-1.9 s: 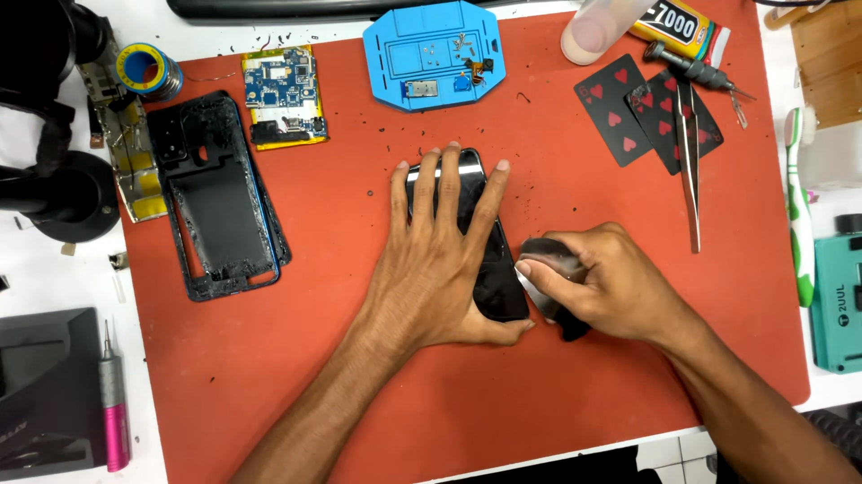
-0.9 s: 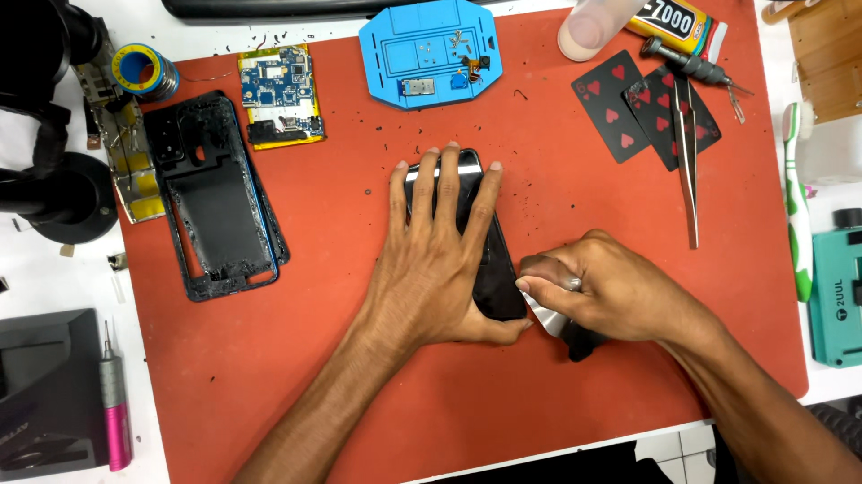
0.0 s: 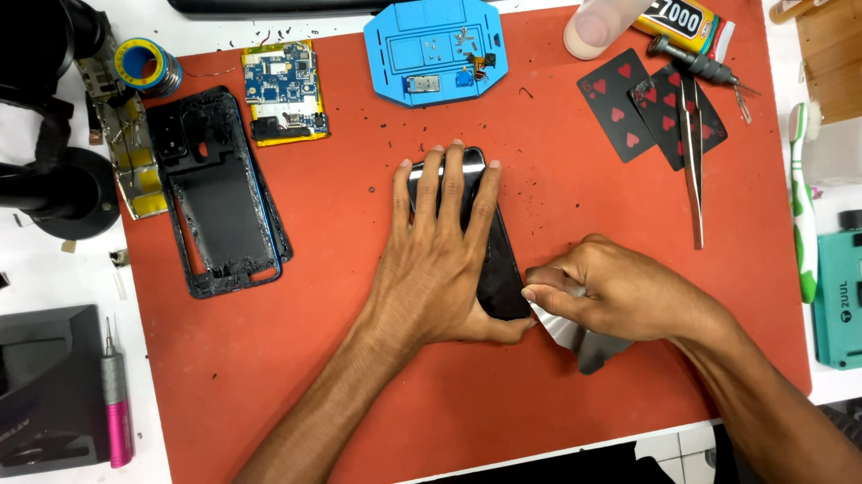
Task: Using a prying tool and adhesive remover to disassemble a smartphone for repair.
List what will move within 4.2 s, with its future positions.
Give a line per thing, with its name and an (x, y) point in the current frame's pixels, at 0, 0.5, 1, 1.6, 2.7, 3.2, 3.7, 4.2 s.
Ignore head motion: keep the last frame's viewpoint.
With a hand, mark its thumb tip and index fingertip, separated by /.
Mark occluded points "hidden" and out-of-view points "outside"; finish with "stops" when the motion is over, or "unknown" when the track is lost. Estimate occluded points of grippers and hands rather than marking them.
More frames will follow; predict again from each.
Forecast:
thin metal prying tool: (576, 317) (580, 324) (583, 328) (601, 312) (594, 277) (663, 243) (590, 246) (596, 168)
left hand: (524, 322)/(494, 166) (524, 325)/(490, 169) (528, 325)/(488, 166) (530, 325)/(499, 171) (558, 312)/(556, 307) (490, 238)/(449, 287) (521, 237)/(435, 172) (483, 269)/(454, 170)
right hand: (527, 292)/(581, 304) (534, 297)/(587, 306) (534, 300)/(592, 303) (557, 282)/(632, 288) (582, 290)/(590, 304) (625, 242)/(665, 246) (554, 242)/(559, 249) (559, 169)/(563, 169)

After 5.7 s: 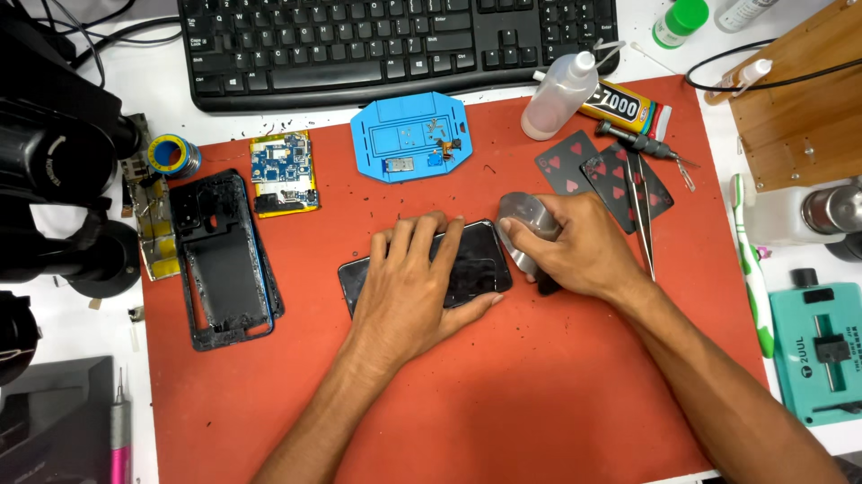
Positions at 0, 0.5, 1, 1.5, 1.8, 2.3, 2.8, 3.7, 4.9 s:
thin metal prying tool: (529, 238) (529, 239) (530, 242) (528, 241) (530, 244) (525, 246) (533, 256) (541, 256) (541, 256)
translucent plastic squeeze bottle: (559, 97) (559, 97) (559, 97) (559, 97) (559, 97) (559, 97) (559, 97) (559, 97) (583, 101)
left hand: (492, 297)/(461, 225) (493, 298)/(461, 223) (495, 297)/(463, 222) (498, 299)/(463, 224) (497, 295)/(461, 224) (498, 297)/(463, 227) (500, 293)/(461, 225) (496, 289)/(462, 228) (612, 55)/(631, 51)
right hand: (506, 224)/(520, 247) (506, 223)/(523, 247) (505, 232)/(522, 253) (501, 230)/(516, 257) (506, 239)/(525, 265) (503, 232)/(517, 258) (509, 247)/(523, 272) (549, 205)/(559, 208) (558, 128)/(612, 74)

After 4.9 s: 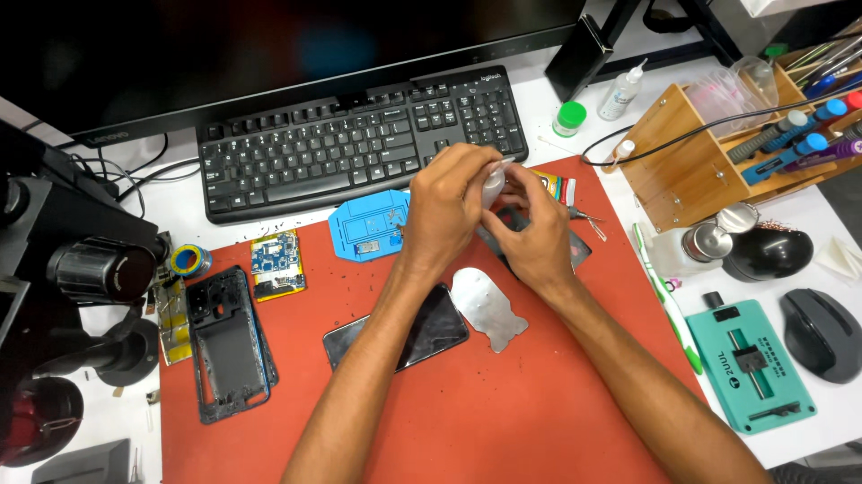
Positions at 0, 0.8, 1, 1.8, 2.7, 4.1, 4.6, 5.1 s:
translucent plastic squeeze bottle: (492, 188) (489, 235) (507, 247) (519, 253) (520, 252) (521, 251) (520, 248) (519, 244)
left hand: (493, 161)/(504, 157) (446, 232)/(433, 201) (439, 280)/(445, 240) (444, 290)/(476, 257) (445, 291)/(475, 264) stops
right hand: (476, 209)/(506, 168) (477, 256)/(485, 206) (495, 269)/(486, 228) (524, 271)/(497, 251) (528, 267)/(499, 253) (532, 262)/(500, 254) (523, 254)/(494, 243) (513, 259)/(496, 238)

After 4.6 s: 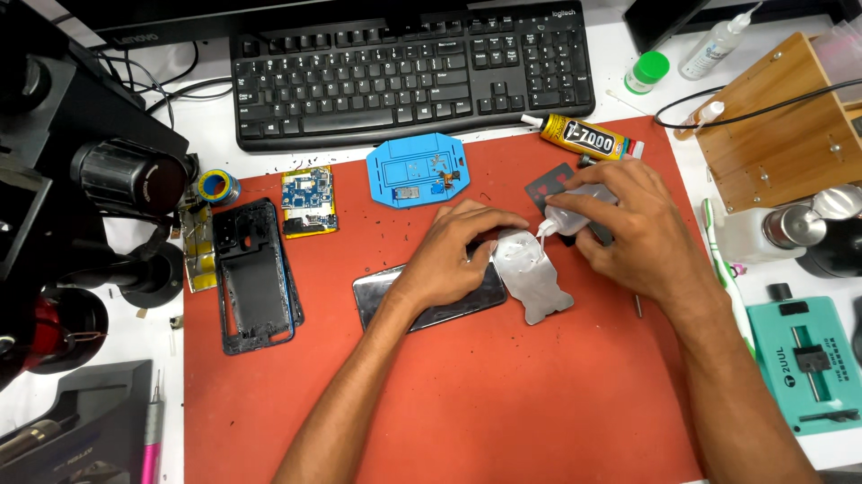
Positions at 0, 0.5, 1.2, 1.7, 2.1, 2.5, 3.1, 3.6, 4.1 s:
left hand: (485, 246)/(527, 228) (485, 244)/(526, 225) (495, 235)/(519, 214) (505, 214)/(518, 193) (509, 214)/(532, 190) (515, 216)/(538, 190) (548, 220)/(570, 195) (625, 243)/(622, 210) (587, 211)/(621, 221)
right hand: (582, 218)/(554, 201) (571, 221)/(557, 195) (562, 221)/(561, 180) (551, 235)/(551, 185) (551, 241)/(556, 186) (555, 243)/(562, 187) (558, 240)/(569, 181) (562, 239)/(567, 192) (569, 237)/(569, 198)

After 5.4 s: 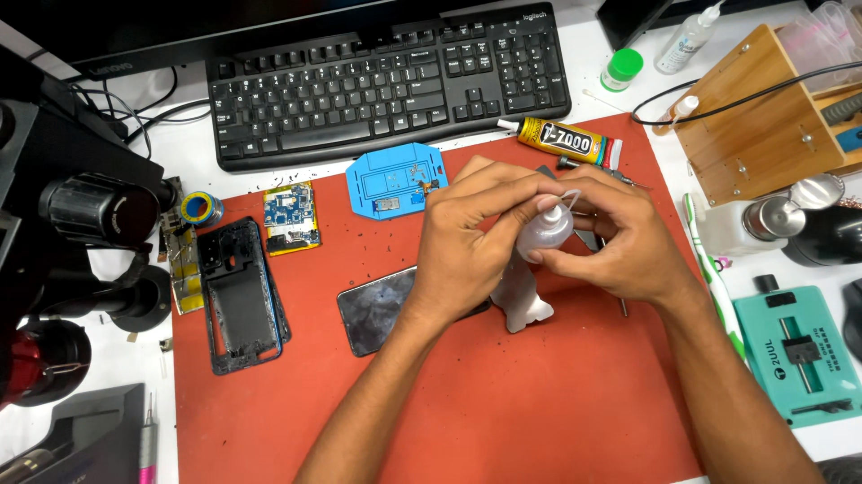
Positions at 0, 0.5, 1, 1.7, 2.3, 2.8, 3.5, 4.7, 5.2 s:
thin metal prying tool: (516, 289) (516, 289) (516, 289) (516, 289) (516, 289) (516, 289) (516, 289) (442, 291) (441, 297)
translucent plastic squeeze bottle: (544, 231) (543, 232) (541, 231) (541, 233) (545, 228) (494, 154) stops
left hand: (548, 195)/(566, 189) (538, 200)/(563, 195) (528, 201)/(552, 194) (539, 205)/(547, 206) (498, 186)/(503, 185) (444, 258)/(443, 242) (478, 332)/(452, 257) (473, 325)/(451, 259) (472, 323)/(451, 257)
right hand: (531, 257)/(533, 196) (532, 259)/(532, 205) (527, 258)/(536, 205) (527, 261)/(536, 211) (533, 251)/(541, 209) (479, 166)/(502, 117) (511, 268)/(523, 232) (497, 278)/(510, 292) (499, 285)/(512, 304)

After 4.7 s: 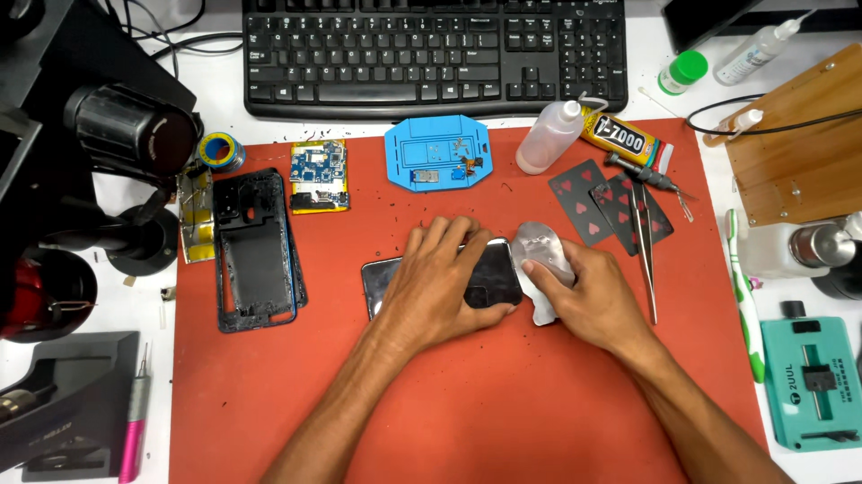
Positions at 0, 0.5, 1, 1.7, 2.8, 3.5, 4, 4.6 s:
thin metal prying tool: (543, 270) (544, 278) (544, 274) (554, 296) (545, 294) stops
right hand: (533, 267)/(544, 283) (534, 275)/(545, 296) (535, 268)/(550, 291) (540, 296)/(558, 318) (520, 287)/(541, 319) (528, 279)/(533, 287) (530, 278)/(520, 286) (529, 274)/(523, 282)

